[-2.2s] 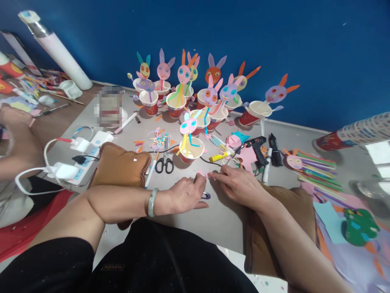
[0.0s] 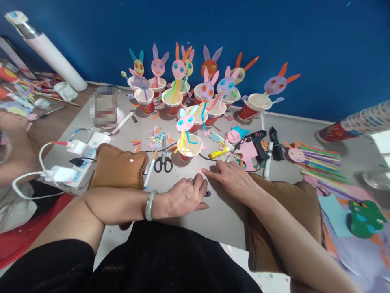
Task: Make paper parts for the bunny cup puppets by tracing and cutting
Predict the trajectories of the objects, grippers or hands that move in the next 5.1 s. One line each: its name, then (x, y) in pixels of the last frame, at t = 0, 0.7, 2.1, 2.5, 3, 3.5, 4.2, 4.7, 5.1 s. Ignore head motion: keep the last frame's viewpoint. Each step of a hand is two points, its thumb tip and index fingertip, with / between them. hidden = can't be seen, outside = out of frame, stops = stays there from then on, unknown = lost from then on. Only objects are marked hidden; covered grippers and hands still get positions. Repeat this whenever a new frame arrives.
yellow glue stick: (218, 153) (218, 153) (218, 153) (218, 153) (218, 153) (253, 134) (216, 169) (212, 172) (224, 166)
right hand: (219, 172)/(202, 168) (216, 172)/(202, 169) (216, 172)/(201, 169) (216, 172)/(202, 170) (227, 155)/(220, 148) (238, 140)/(243, 140) (212, 172)/(212, 171) (207, 173)/(208, 172) (216, 168)/(216, 166)

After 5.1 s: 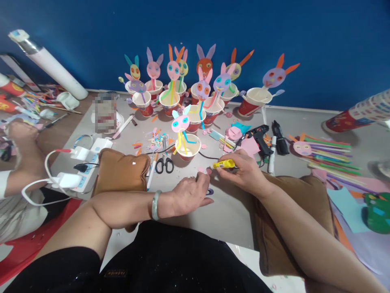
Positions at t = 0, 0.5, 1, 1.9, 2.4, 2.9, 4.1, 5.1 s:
yellow glue stick: (225, 164) (214, 169) (218, 171) (218, 172) (220, 167) (211, 169) (213, 170) (212, 165)
right hand: (216, 166)/(217, 164) (209, 171)/(211, 169) (212, 172)/(212, 171) (213, 172)/(214, 172) (213, 168)/(211, 165) (206, 172)/(202, 168) (207, 173)/(204, 169) (208, 168)/(206, 163)

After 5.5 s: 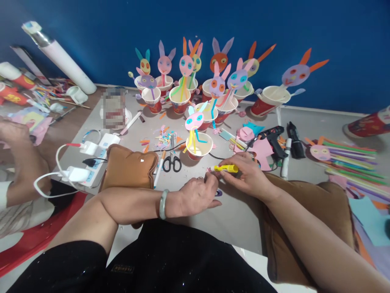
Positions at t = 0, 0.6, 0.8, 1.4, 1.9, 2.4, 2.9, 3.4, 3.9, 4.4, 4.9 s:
yellow glue stick: (227, 168) (219, 157) (219, 156) (220, 157) (221, 154) (224, 163) (218, 168) (221, 168) (220, 168) (221, 165) (229, 163)
right hand: (219, 170)/(220, 168) (212, 166)/(209, 151) (208, 167)/(209, 150) (209, 167)/(209, 151) (216, 160)/(212, 148) (219, 165)/(216, 161) (212, 171)/(209, 168) (216, 171)/(213, 169) (215, 171)/(212, 168) (217, 169)/(215, 166) (223, 164)/(222, 163)

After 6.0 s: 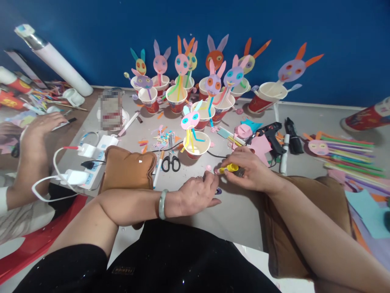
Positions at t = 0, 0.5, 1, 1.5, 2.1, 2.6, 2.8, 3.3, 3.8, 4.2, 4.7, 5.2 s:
yellow glue stick: (230, 168) (228, 168) (228, 169) (229, 169) (248, 138) (232, 144) (229, 143) (227, 147) stops
thin metal tweezers: hidden hidden hidden hidden (237, 160) (238, 153) (238, 150) (239, 144) (235, 167) (238, 166) (234, 166) hidden
left hand: (219, 201)/(216, 173) (219, 201)/(215, 174) (219, 201)/(215, 175) (219, 201)/(215, 174) (219, 201)/(216, 173) (218, 200)/(215, 172) (218, 199)/(215, 172) (218, 199)/(216, 172) (218, 198)/(221, 170) (218, 198)/(220, 172) (217, 196)/(209, 180) (217, 196)/(209, 186)
right hand: (224, 170)/(223, 170) (222, 171)/(220, 171) (221, 171)/(220, 171) (222, 170)/(222, 170) (244, 143)/(245, 136) (226, 147)/(229, 144) (226, 146)/(230, 146) (236, 146)/(243, 134) (222, 169)/(220, 168) (230, 167)/(225, 168) (224, 168)/(224, 169) (223, 169)/(222, 171)

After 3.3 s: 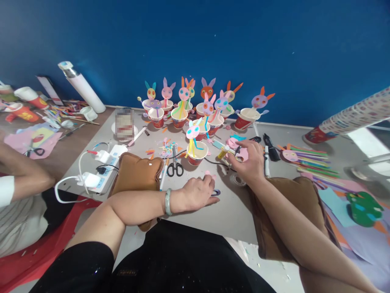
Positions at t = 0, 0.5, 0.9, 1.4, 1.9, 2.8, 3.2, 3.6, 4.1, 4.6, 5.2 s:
small pink paper cutout: (214, 177) (218, 174) (217, 173) (217, 176) (217, 176) (217, 176) (220, 172) (220, 174) stops
thin metal tweezers: (231, 151) (230, 170) (232, 170) (229, 169) hidden hidden hidden (231, 169) hidden hidden hidden
left hand: (218, 201)/(214, 176) (218, 199)/(218, 173) (218, 198)/(218, 175) (217, 196)/(209, 184) (217, 196)/(209, 189) (217, 189)/(211, 186) (217, 186)/(213, 181) (216, 182)/(213, 175) (212, 187)/(213, 184) stops
right hand: (229, 153)/(233, 144) (219, 172)/(218, 171) (226, 171)/(221, 171) (221, 171)/(221, 173) (220, 173)/(220, 175) (218, 174)/(220, 178) (221, 169)/(222, 173) (221, 169)/(223, 173) (220, 172)/(220, 173) stops

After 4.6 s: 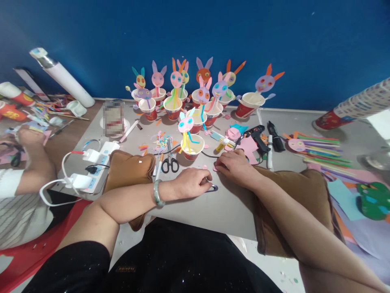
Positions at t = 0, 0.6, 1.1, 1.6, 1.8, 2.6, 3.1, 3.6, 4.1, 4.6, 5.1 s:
small pink paper cutout: (216, 169) (216, 170) (215, 170) (217, 163) (214, 165) (214, 169) (213, 163) (217, 166) (223, 159) (224, 155) (223, 155)
thin metal tweezers: hidden hidden hidden (232, 151) (233, 151) (229, 168) (226, 157) (230, 165) hidden hidden hidden
left hand: (209, 184)/(209, 183) (209, 182)/(209, 181) (209, 183)/(209, 182) (218, 167)/(211, 172) (219, 165)/(209, 172) (215, 171)/(210, 173) (215, 174)/(209, 168) (221, 172)/(211, 172) (198, 161)/(191, 152) (202, 157)/(190, 136) (200, 158)/(198, 137)
right hand: (215, 165)/(217, 168) (217, 166)/(218, 168) (217, 167)/(219, 171) (221, 170)/(213, 168) (221, 175)/(211, 170) (217, 168)/(220, 172) (222, 162)/(225, 165) (219, 168)/(218, 165) (228, 160)/(227, 162) (227, 156)/(227, 158) (226, 155)/(226, 160)

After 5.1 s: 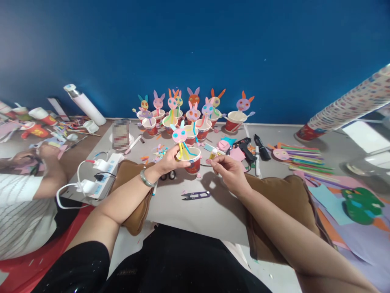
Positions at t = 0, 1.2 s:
bunny cup puppet with pale pink face and yellow neck: (190, 155) (189, 163)
small pink paper cutout: (209, 161) (196, 173)
right hand: (211, 161)/(213, 166) (200, 178)/(199, 179)

